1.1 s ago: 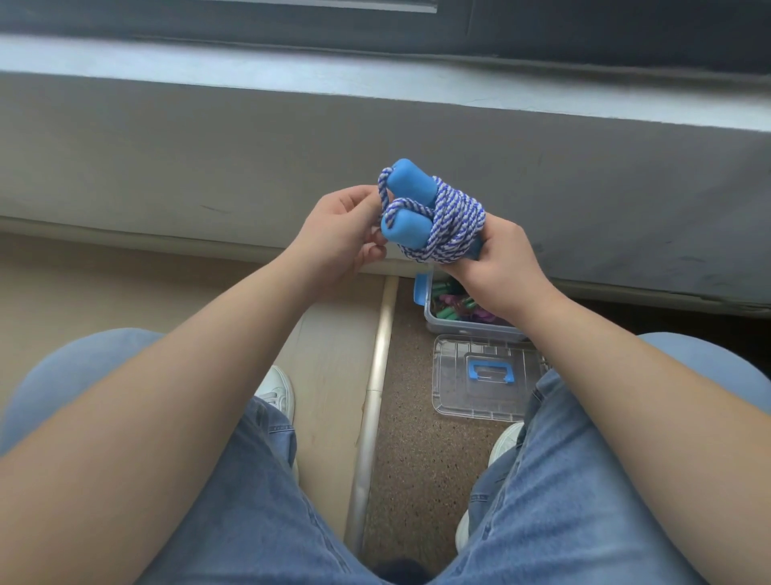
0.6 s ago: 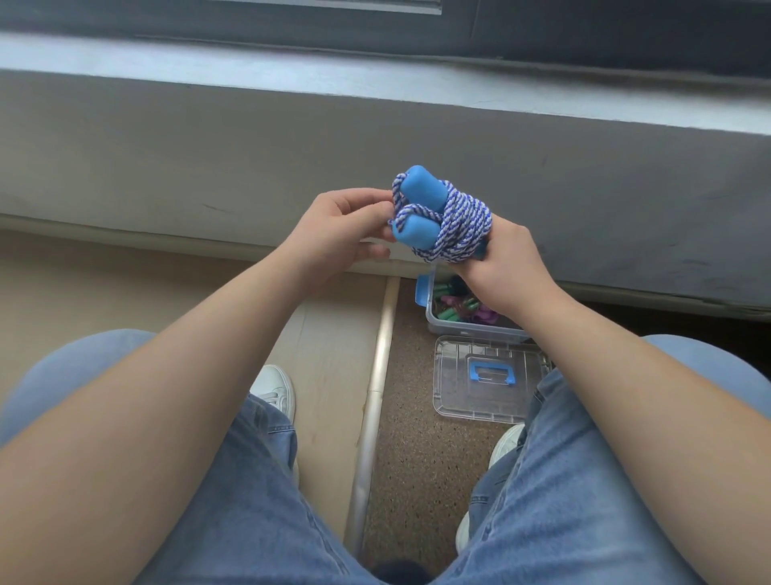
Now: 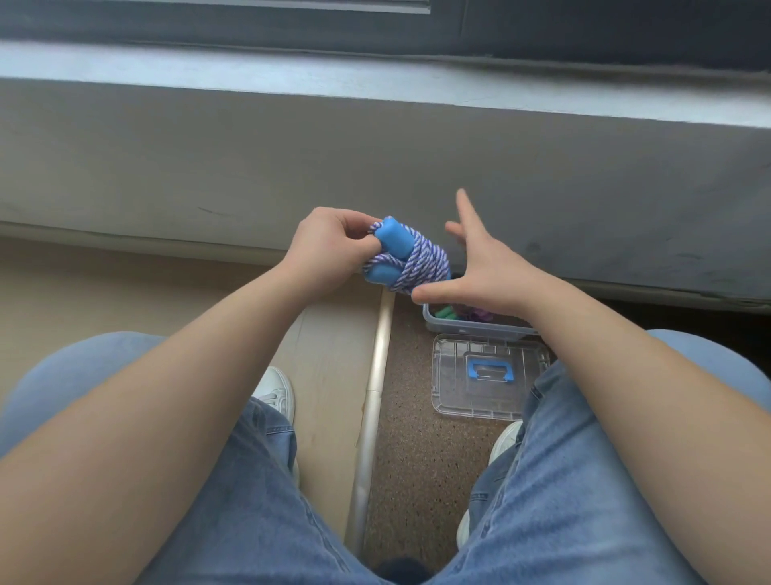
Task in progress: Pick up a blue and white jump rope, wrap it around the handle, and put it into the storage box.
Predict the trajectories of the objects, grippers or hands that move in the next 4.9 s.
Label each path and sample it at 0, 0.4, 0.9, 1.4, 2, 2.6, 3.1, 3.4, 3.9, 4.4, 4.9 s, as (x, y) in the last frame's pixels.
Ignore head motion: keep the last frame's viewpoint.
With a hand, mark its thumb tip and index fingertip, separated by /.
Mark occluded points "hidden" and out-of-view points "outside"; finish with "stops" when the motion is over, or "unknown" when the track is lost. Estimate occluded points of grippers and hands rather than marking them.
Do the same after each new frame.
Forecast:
blue and white jump rope: (410, 259) (432, 257) (438, 275) (441, 277) (446, 294) (431, 288) (444, 293) (438, 284) (443, 280) (476, 297) (517, 313)
left hand: (375, 243)/(396, 234) (395, 230)/(403, 209) (403, 245)/(404, 223) (406, 229)/(401, 227) (414, 287)/(408, 286) (399, 279)/(379, 292) (384, 257)/(385, 281) (379, 220)/(402, 245) (438, 280)/(438, 284) (449, 287)/(445, 278) (438, 339)/(448, 340)
right hand: (415, 298)/(453, 194) (410, 283)/(420, 212) (417, 297)/(411, 260) (417, 278)/(408, 228) (423, 286)/(416, 249) (426, 288)/(413, 255) (435, 275)/(439, 239) (427, 259)/(438, 226) (460, 248)/(453, 245) (501, 288)/(500, 283) (521, 324)/(518, 332)

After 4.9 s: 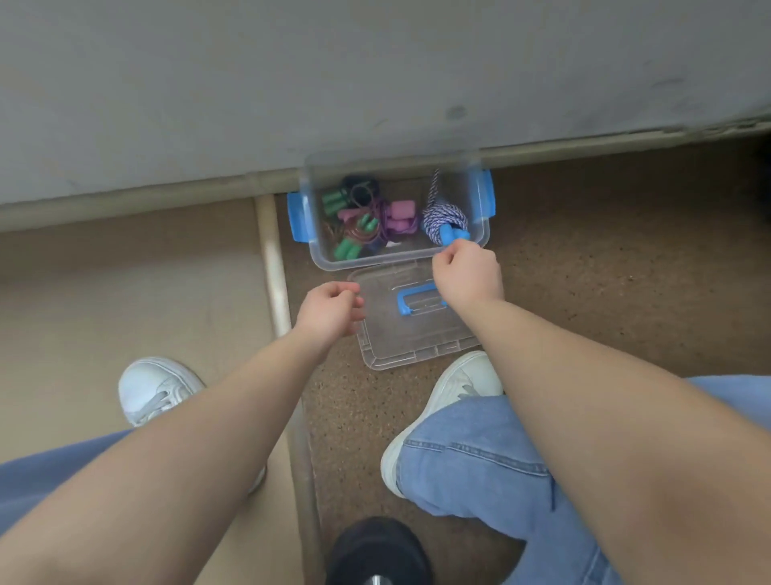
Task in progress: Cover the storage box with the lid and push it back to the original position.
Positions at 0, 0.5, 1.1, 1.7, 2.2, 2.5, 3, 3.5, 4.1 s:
clear lid with blue handle: (419, 310) (424, 308) (405, 311) (382, 280) (387, 229) (397, 204) (396, 202) (395, 202) (369, 207)
clear storage box with blue latches: (393, 211) (393, 211) (393, 211) (393, 211) (393, 211) (393, 211) (395, 212) (394, 213) (369, 218)
left hand: (343, 295)/(358, 290) (362, 308)/(346, 300) (335, 309)/(335, 315) (263, 309)/(270, 283) (293, 233)/(280, 224) (316, 207)/(301, 189) (320, 210)/(292, 186) (314, 214)/(314, 210) (285, 225)/(280, 216)
right hand: (451, 248)/(449, 255) (455, 302)/(475, 283) (458, 287)/(477, 277) (501, 243)/(490, 239) (469, 224)/(478, 179) (475, 191)/(468, 174) (483, 195)/(479, 168) (479, 195)/(488, 179) (453, 202)/(467, 177)

